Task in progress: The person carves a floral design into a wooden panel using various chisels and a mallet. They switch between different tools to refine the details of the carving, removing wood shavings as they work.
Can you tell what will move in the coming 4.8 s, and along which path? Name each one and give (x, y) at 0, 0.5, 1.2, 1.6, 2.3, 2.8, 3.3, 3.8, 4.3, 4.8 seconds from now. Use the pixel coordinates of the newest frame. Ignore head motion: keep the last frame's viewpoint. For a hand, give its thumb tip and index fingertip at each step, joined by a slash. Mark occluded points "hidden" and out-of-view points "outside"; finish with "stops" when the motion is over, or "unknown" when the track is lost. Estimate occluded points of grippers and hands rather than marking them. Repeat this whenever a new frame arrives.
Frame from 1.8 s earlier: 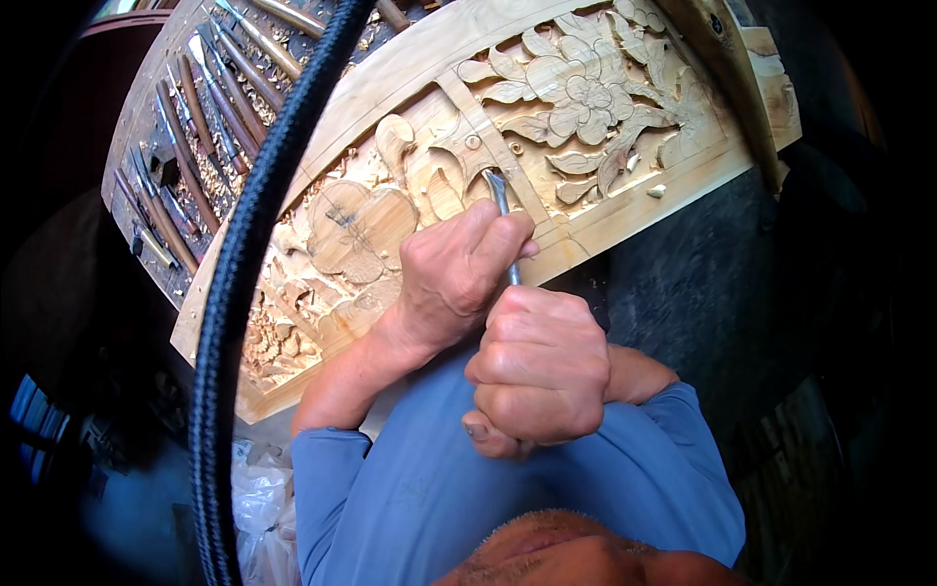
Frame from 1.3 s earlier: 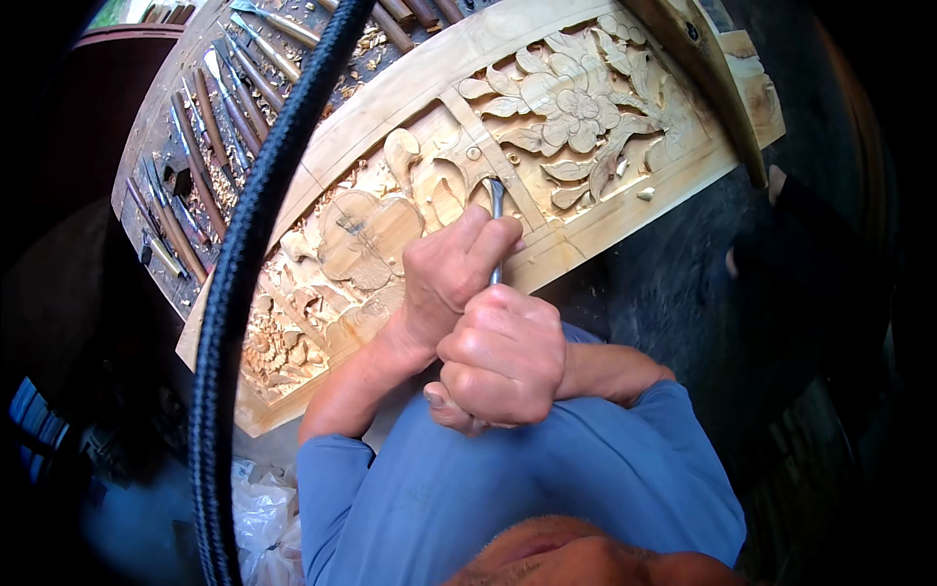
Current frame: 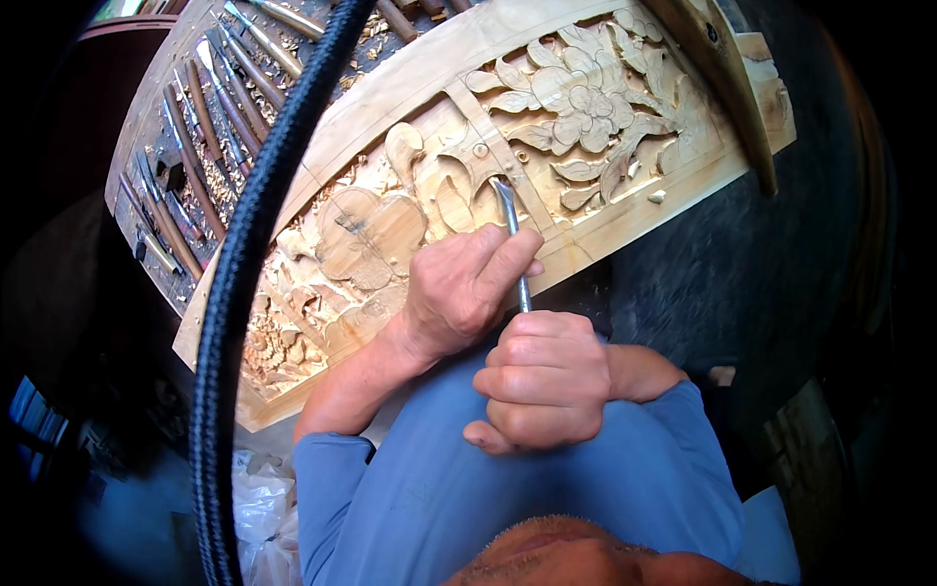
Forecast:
steel carving gouge with dark handle: (523, 290) (522, 286) (518, 277) (546, 273) (495, 268) (525, 297) (523, 281) (606, 267) (612, 238) (609, 231)
left hand: (535, 264)/(534, 237) (526, 254)/(530, 232) (527, 252)/(533, 228) (523, 254)/(541, 211) (510, 239)/(527, 195) (525, 262)/(546, 231) (520, 253)/(534, 216) (571, 273)/(615, 251) (655, 340)/(663, 226) (662, 335)/(659, 218)
right hand: (465, 418)/(507, 401) (470, 414)/(509, 393) (460, 395)/(499, 381) (518, 399)/(547, 385) (395, 323)/(450, 331) (431, 403)/(488, 391) (446, 409)/(496, 373) (639, 307)/(638, 276) (646, 257)/(645, 249) (656, 242)/(652, 230)

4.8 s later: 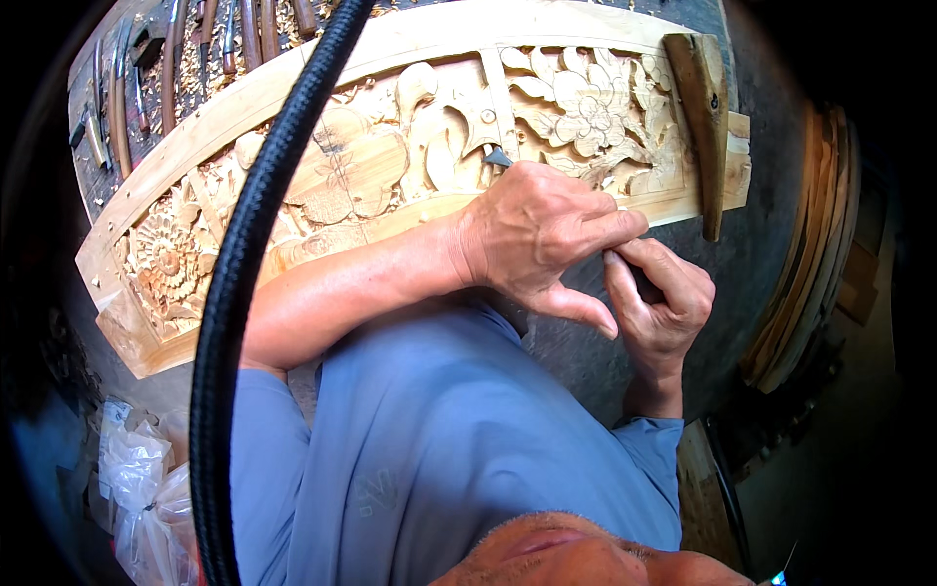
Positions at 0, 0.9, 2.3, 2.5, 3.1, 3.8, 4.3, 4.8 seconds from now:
steel carving gouge with dark handle: (578, 227) (582, 220) (567, 232) (567, 231) (575, 209) (573, 219) (575, 212) (540, 244)
left hand: (609, 330)/(629, 226) (614, 325)/(633, 219) (600, 348)/(616, 244) (600, 351)/(619, 244) (627, 324)/(626, 209) (602, 341)/(636, 225) (615, 325)/(633, 209) (603, 344)/(625, 239)
right hand: (616, 248)/(617, 236) (621, 243)/(621, 233) (608, 268)/(606, 259) (612, 268)/(609, 256) (618, 236)/(618, 218) (617, 252)/(613, 250) (618, 237)/(617, 233) (599, 274)/(598, 270)

